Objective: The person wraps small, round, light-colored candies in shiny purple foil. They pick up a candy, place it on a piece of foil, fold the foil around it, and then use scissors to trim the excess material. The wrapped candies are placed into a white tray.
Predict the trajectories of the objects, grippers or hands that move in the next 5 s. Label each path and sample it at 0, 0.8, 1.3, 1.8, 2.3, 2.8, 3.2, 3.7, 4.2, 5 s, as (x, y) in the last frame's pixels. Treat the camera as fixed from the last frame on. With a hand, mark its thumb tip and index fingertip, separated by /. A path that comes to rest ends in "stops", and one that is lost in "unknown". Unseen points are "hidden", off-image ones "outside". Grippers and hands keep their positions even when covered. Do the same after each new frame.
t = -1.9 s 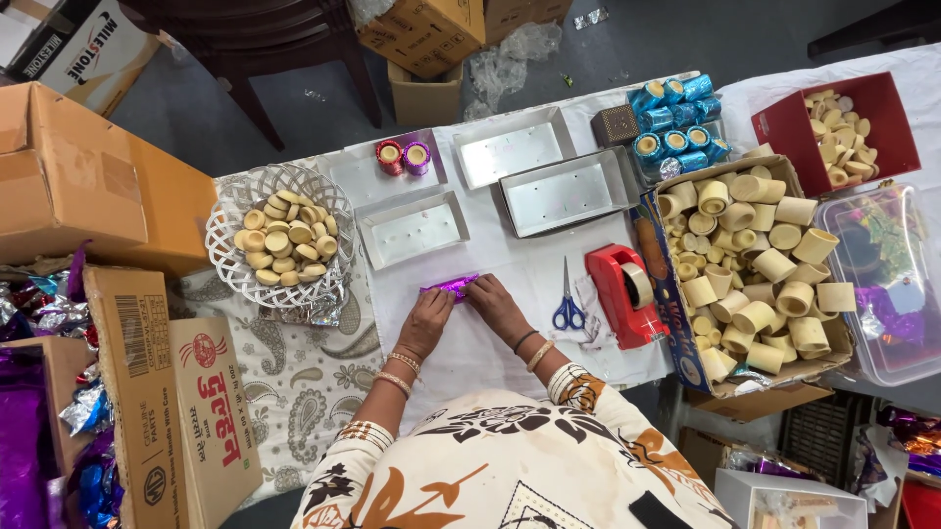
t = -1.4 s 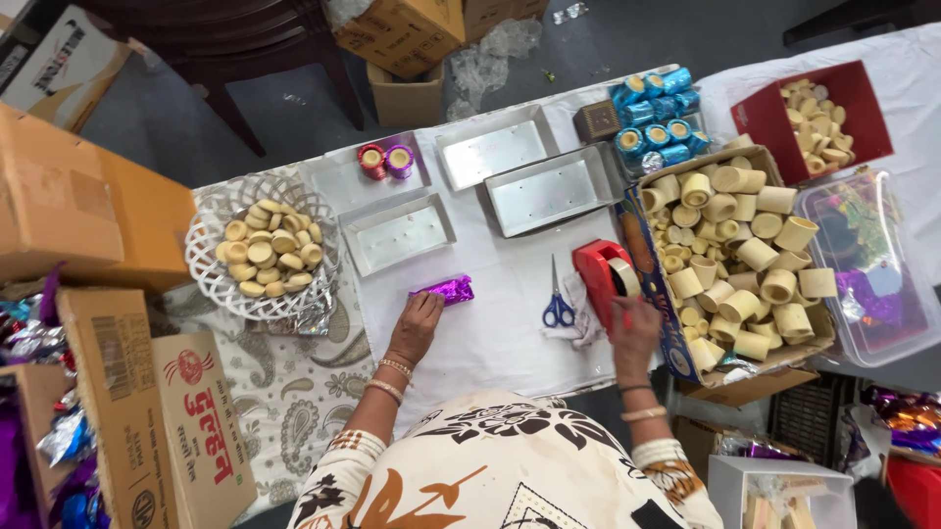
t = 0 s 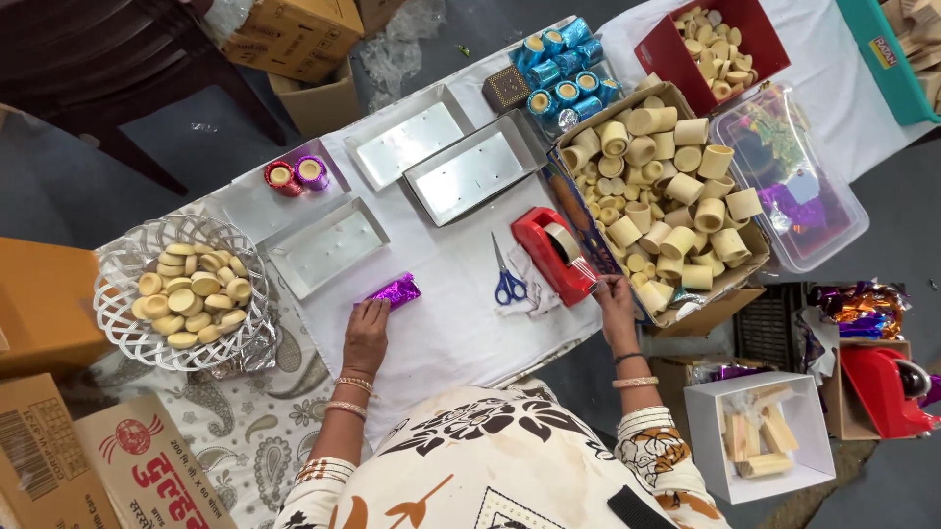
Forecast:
right hand: (600, 280)/(599, 279) (604, 284)/(605, 283) (606, 284)/(607, 285) (608, 278)/(608, 279) (611, 275)/(609, 275) (601, 284)/(595, 284) (482, 297)/(484, 292) (395, 281)/(397, 283) (392, 288)/(396, 286) (402, 293)/(402, 271)

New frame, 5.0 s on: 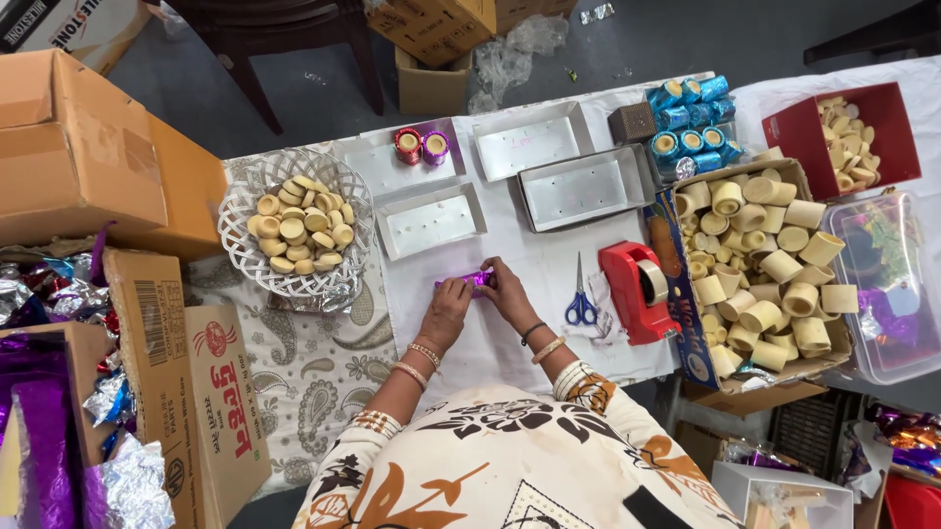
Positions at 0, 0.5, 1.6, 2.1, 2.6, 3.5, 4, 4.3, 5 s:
purple foil-wrapped cylinder: (466, 281) (475, 283) (452, 284) (445, 301) (445, 294) (445, 294) (445, 294) (447, 300) (458, 283)
left hand: (458, 303)/(471, 281) (462, 295)/(470, 273) (460, 281)/(440, 259) (461, 298)/(427, 270) (476, 315)/(478, 309) (333, 369)/(334, 348) (420, 312)/(416, 294) (454, 305)/(445, 283) (465, 302)/(457, 276)
right hand: (478, 289)/(485, 268) (516, 296)/(522, 283) (539, 290)/(542, 271) (523, 310)/(528, 289) (504, 299)/(493, 300) (489, 290)/(485, 292) (459, 287)/(454, 282) (456, 295)/(457, 283) (463, 285)/(469, 261)

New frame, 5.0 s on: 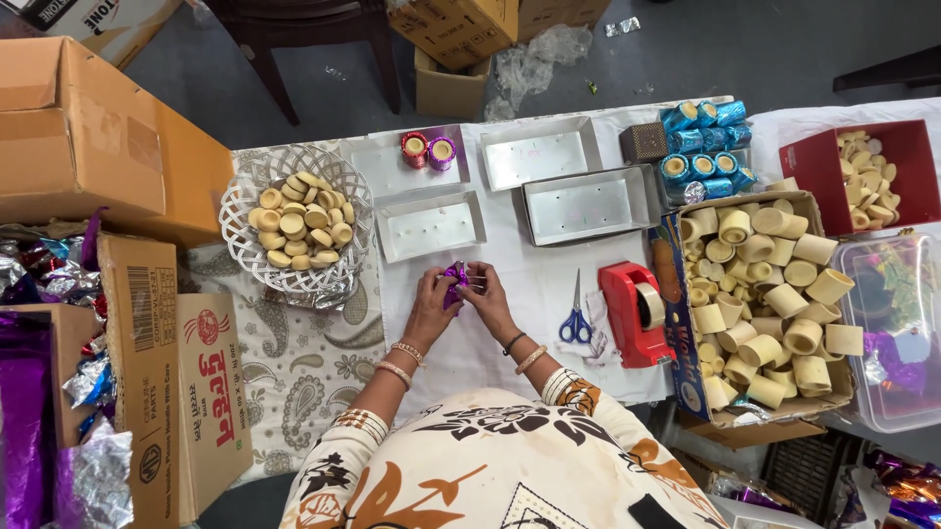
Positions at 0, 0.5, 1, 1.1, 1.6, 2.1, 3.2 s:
purple foil-wrapped cylinder: (454, 285) (453, 293) (450, 297) (451, 298) stops
right hand: (459, 288)/(468, 264) (467, 288)/(468, 282) (454, 297)/(460, 291) (456, 297)/(462, 292) (457, 301)/(460, 290) (454, 305)/(457, 297) (454, 308)/(454, 301)

